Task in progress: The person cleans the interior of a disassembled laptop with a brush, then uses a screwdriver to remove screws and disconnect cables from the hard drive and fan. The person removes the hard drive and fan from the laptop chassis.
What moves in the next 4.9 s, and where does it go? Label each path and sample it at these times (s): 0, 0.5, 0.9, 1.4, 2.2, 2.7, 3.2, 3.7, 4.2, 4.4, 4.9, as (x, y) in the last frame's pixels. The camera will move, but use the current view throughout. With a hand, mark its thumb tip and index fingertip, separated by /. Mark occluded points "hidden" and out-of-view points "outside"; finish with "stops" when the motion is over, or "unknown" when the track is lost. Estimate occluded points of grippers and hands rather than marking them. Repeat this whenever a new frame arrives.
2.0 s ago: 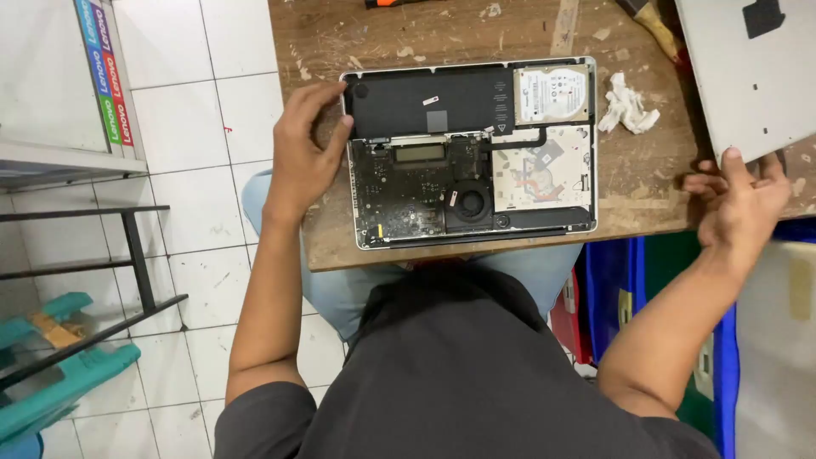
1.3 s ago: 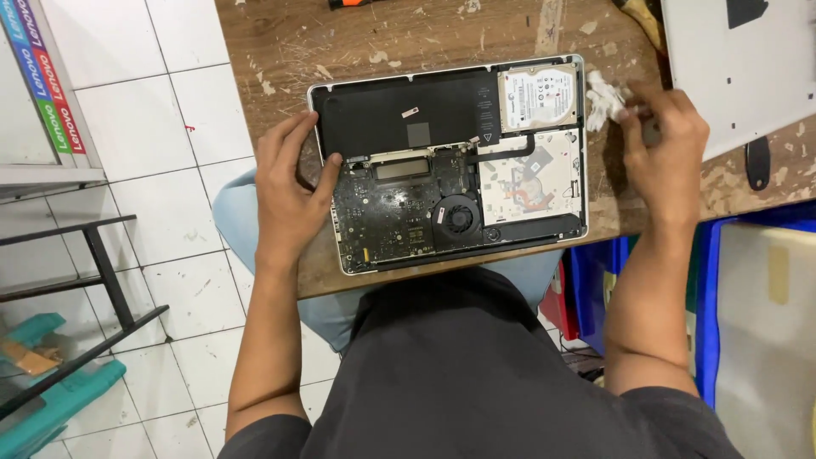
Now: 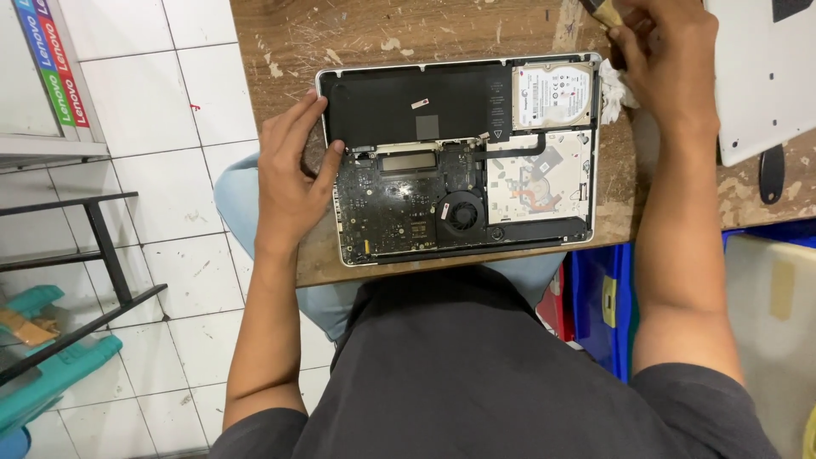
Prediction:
open laptop with exposed internals: (460, 158) (460, 158) (457, 162) (458, 162) (455, 150) (457, 151) (461, 150) (465, 152) (471, 191) (472, 201) (475, 213)
left hand: (340, 138)/(324, 100) (325, 135)/(297, 95) (335, 142)/(320, 114) (330, 157)/(317, 123) (315, 134)/(313, 112) (317, 138)/(325, 115) (303, 143)/(315, 106) (311, 145)/(309, 101) (327, 158)/(304, 110) (316, 146)/(304, 110) (318, 144)/(303, 108)
right hand: (623, 28)/(620, 10) (590, 52)/(596, 72) (600, 135)/(595, 137) (597, 137)/(595, 135) (607, 118)/(601, 117) (614, 112)/(600, 107) (631, 105)/(607, 114) (645, 110)/(627, 120) (711, 206)/(682, 195) (706, 217)/(747, 201) (728, 263)/(695, 228)

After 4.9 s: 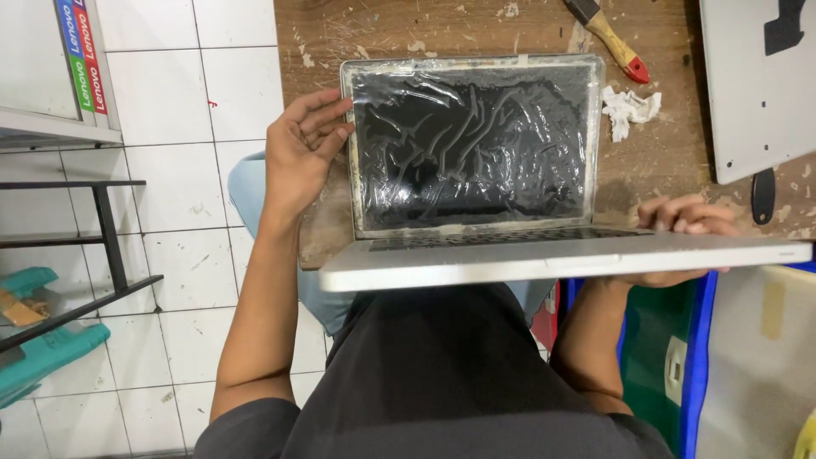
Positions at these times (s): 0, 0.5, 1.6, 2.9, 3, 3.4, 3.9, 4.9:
open laptop with exposed internals: (491, 204) (484, 214) (490, 208) (482, 145) (481, 146) (479, 147) stops
left hand: (348, 130)/(338, 95) (348, 128)/(336, 94) (348, 126)/(337, 108) (343, 106)/(349, 118) (342, 106)/(348, 118) (343, 104)/(350, 130) (345, 108)/(347, 122) (413, 254)/(373, 169)
right hand: (725, 267)/(694, 233) (700, 251)/(685, 241) (712, 249)/(686, 232) (624, 92)/(608, 102) (626, 93)/(612, 100) (616, 91)/(613, 110) (605, 95)/(606, 108) (601, 91)/(602, 91)

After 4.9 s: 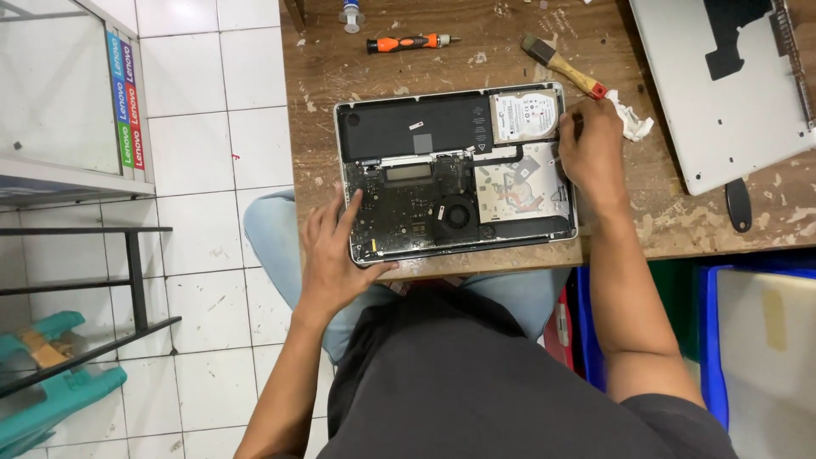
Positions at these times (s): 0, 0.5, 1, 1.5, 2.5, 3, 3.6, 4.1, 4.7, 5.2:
open laptop with exposed internals: (455, 173) (454, 140) (455, 100) (456, 90) stops
wooden brush with red tip: (565, 68) (565, 68) (565, 68) (595, 15) (471, 50) (439, 121) (396, 151) (435, 126) (572, 31) (626, 36)
left hand: (400, 267)/(360, 190) (397, 227)/(347, 167) (387, 183)/(350, 126) (380, 71)/(352, 24) (336, 29)/(346, 14) (349, 34)/(352, 27) (340, 39)/(347, 31) (346, 37)/(349, 34) (421, 83)/(400, 86) (417, 82)/(396, 86)
right hand: (565, 118)/(567, 119) (573, 87)/(563, 87) (572, 57)/(568, 57) (604, 29)/(606, 6) (523, 34)/(530, 25) (467, 114)/(471, 111) (423, 145)/(424, 136) (459, 109)/(465, 106) (579, 7)/(584, 12) (619, 6)/outside

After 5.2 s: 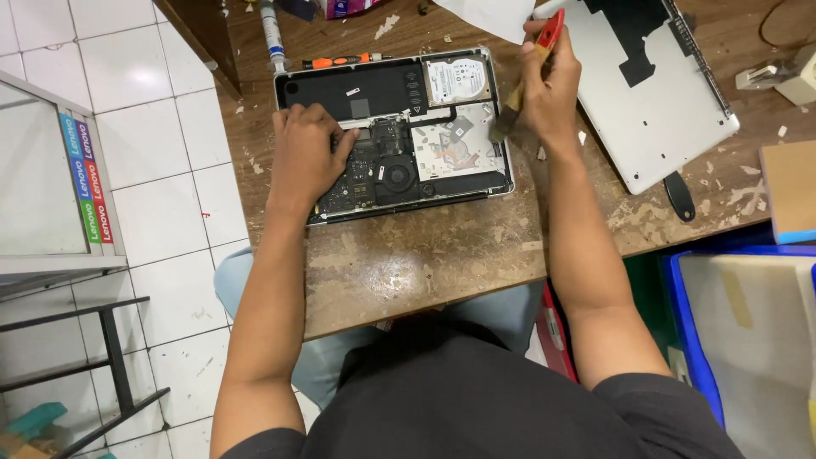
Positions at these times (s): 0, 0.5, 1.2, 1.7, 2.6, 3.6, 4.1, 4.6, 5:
wooden brush with red tip: (528, 77) (521, 74) (417, 56) (385, 33) (515, 30) (524, 52) stops
left hand: (357, 133)/(339, 139) (364, 132)/(349, 141) (328, 117)/(295, 78) (325, 124)/(291, 70) (324, 121)/(300, 83) (302, 101)/(285, 86) (262, 86)/(243, 90) (246, 85)/(245, 88) (246, 85)/(243, 89)
right hand: (525, 43)/(518, 37) (504, 70)/(499, 71) (411, 48)/(413, 44) (374, 34)/(378, 32) (500, 18)/(509, 24) (486, 66)/(486, 59) (507, 36)/(510, 65) (515, 50)/(515, 69) (515, 49)/(513, 72)

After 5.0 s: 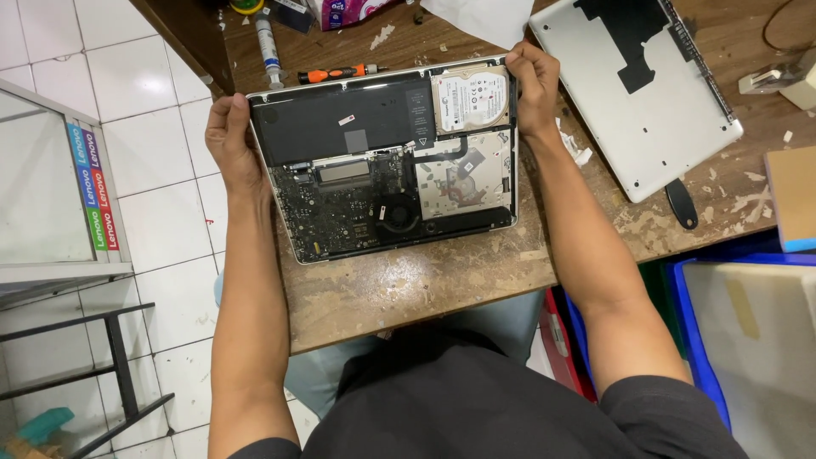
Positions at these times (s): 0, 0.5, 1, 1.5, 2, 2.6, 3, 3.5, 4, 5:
open laptop with exposed internals: (390, 158) (391, 159) (393, 161) (395, 161) (396, 165) (400, 180) stops
left hand: (240, 98)/(238, 102) (241, 100)/(237, 105) (243, 100)/(237, 104) (246, 100)/(239, 106) (261, 101)/(261, 108) (280, 122)/(283, 134) (287, 125)/(281, 140) (347, 175)/(333, 124) (331, 151)/(327, 120) (285, 145)/(290, 129)
right hand: (511, 57)/(509, 80) (511, 58)/(509, 79) (513, 58)/(511, 78) (512, 59)/(510, 79) (493, 66)/(491, 80) (488, 94)/(498, 110) (486, 90)/(498, 113) (486, 83)/(490, 95) (430, 124)/(432, 115) (438, 127)/(425, 94)

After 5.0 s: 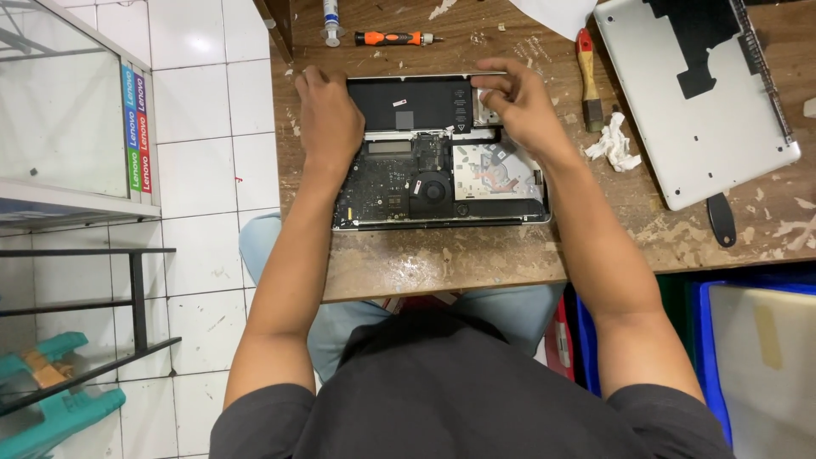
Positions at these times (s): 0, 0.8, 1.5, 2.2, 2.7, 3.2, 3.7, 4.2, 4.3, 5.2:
orange and black screwdriver: (396, 38) (396, 38) (396, 38) (396, 38) (396, 38) (396, 38) (394, 37) (491, 46) (492, 61) (459, 97)
left hand: (333, 101)/(339, 86) (317, 106)/(333, 105) (322, 137)/(341, 77) (326, 138)/(360, 82) (326, 142)/(359, 77) (357, 73)/(365, 48) (402, 126)/(397, 80) (393, 138)/(401, 82) (388, 134)/(400, 80) (388, 131)/(393, 86)
right hand: (487, 101)/(480, 66) (467, 126)/(465, 89) (458, 136)/(457, 94) (459, 134)/(457, 92) (459, 134)/(457, 92) (456, 122)/(458, 85) (410, 47)/(408, 37) (477, 72)/(516, 2) (477, 85)/outside (455, 115)/(475, 67)

